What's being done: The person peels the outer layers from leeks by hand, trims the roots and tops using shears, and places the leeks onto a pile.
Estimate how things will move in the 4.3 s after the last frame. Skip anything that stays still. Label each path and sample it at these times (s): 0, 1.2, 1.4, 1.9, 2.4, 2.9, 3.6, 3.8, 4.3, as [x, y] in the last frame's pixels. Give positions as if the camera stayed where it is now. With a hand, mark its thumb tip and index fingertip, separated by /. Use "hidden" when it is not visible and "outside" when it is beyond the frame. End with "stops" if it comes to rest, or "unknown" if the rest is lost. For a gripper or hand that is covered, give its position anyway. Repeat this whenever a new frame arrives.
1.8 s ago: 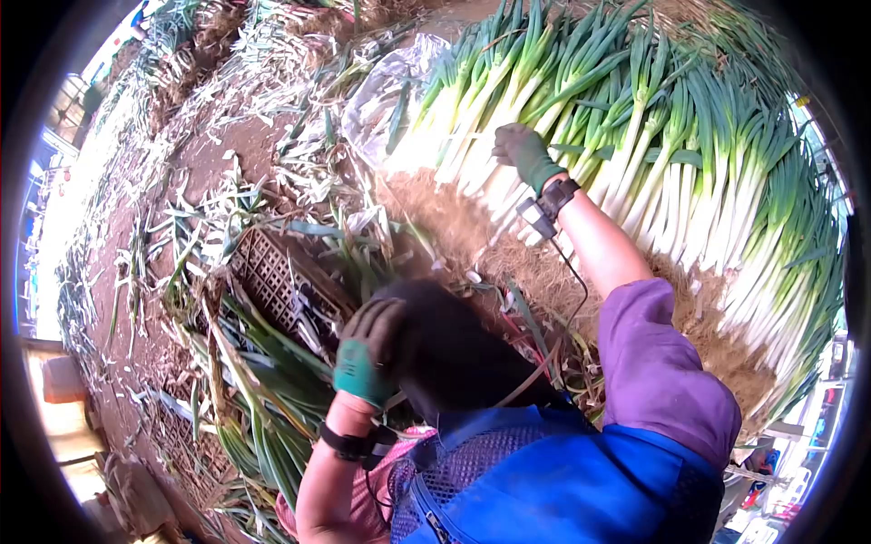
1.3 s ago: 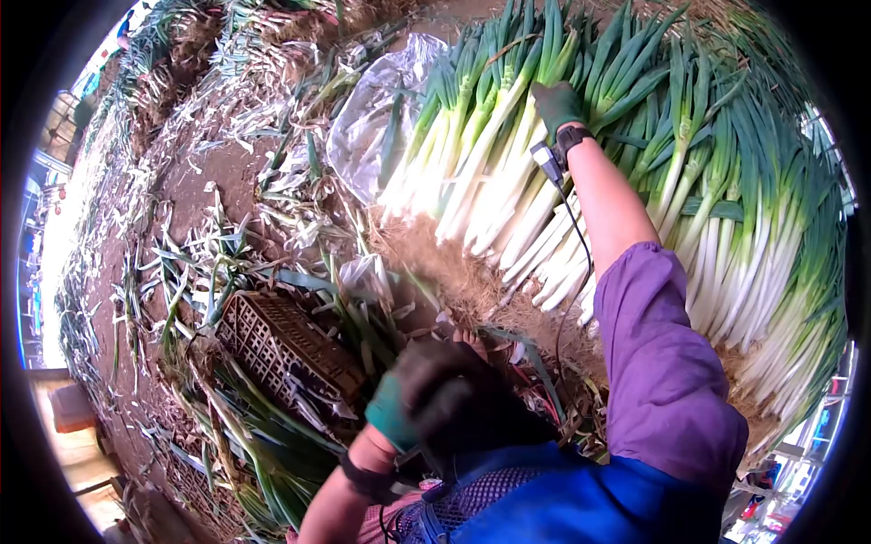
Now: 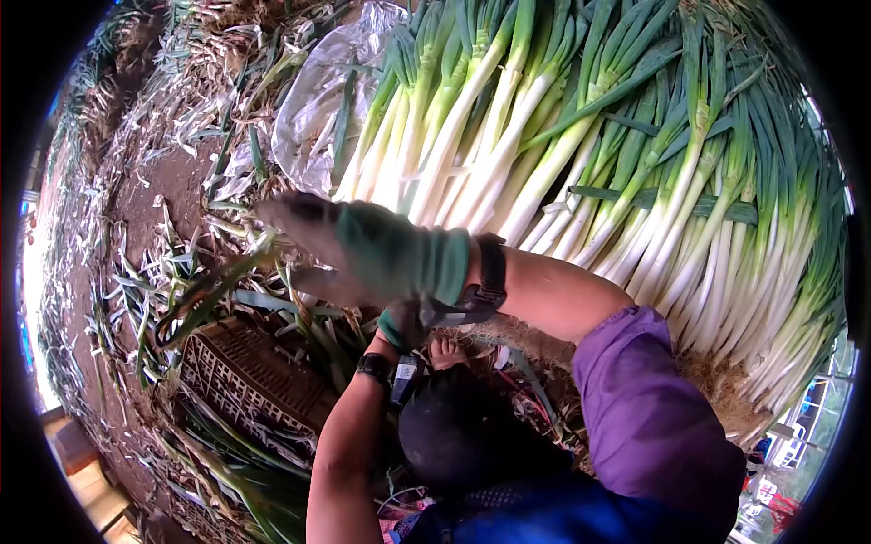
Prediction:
leek with long dark green leaves: hidden [235, 461] [241, 470] [252, 479] [257, 488] [251, 481] [293, 469] [297, 478] [306, 472]
left hand: [431, 320]/[438, 301] [274, 497]/[255, 485] [290, 514]/[256, 508] [288, 525]/[276, 519] [290, 527]/[280, 521] [278, 523]/[274, 517] [310, 537]/[298, 525] outside/[296, 536] [313, 538]/[308, 524]
right hand: [301, 276]/[266, 206] [515, 384]/[516, 375] [504, 378]/[503, 378] [478, 326]/[481, 333] [490, 293]/[487, 288] [495, 330]/[484, 325] outside/[319, 528] [315, 515]/[292, 479] [309, 465]/[284, 449]

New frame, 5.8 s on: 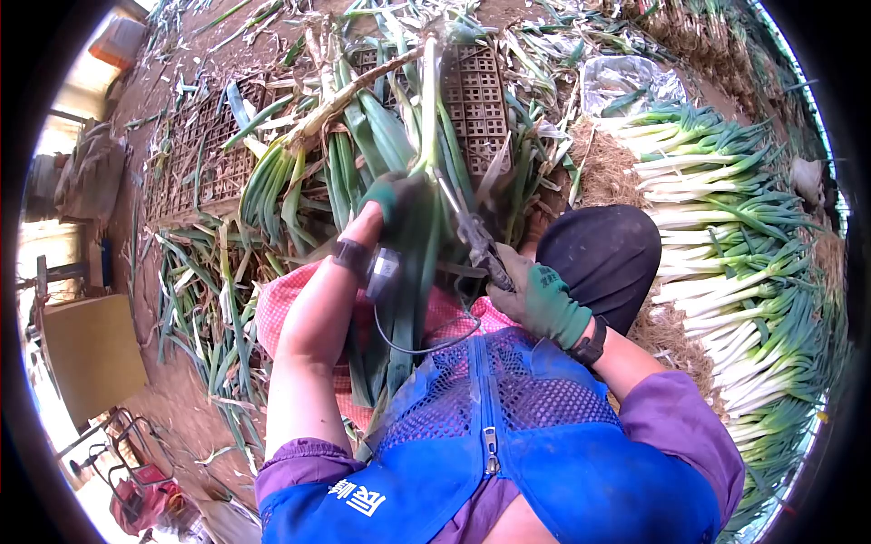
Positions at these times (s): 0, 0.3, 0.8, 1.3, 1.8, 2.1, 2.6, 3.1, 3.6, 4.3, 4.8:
air blow gun with metal nozzle: [478, 242] [471, 239] [467, 160] [504, 226] [500, 151] [500, 131] [497, 202] [488, 201] [491, 202] [462, 211] [453, 204]
leek with long dark green leaves: [429, 170] [426, 167] [435, 179] [446, 183] [460, 200] [458, 202] [440, 204] stops
leek with dry brown skin and curled leaves: [299, 135] [299, 135] [299, 135] [299, 135] [299, 135] [299, 135] [310, 123] [296, 112] [394, 161] [399, 154] [396, 149]
left hand: [423, 173]/[423, 181] [420, 171]/[420, 180] [423, 198]/[429, 193] [444, 182]/[450, 193] [457, 200]/[445, 220] [452, 202]/[446, 221] [316, 132]/[294, 112] [299, 130]/[285, 118] [390, 177]/[378, 169] [404, 166]/[392, 155] [394, 144]/[389, 162]
right hand: [493, 291]/[497, 254] [488, 288]/[494, 257] [474, 187]/[485, 175] [511, 269]/[515, 254] [502, 178]/[508, 166] [493, 138]/[505, 137] [505, 245]/[512, 226] [501, 248]/[504, 227] [498, 253]/[503, 240] [476, 257]/[483, 239] [469, 255]/[474, 233]

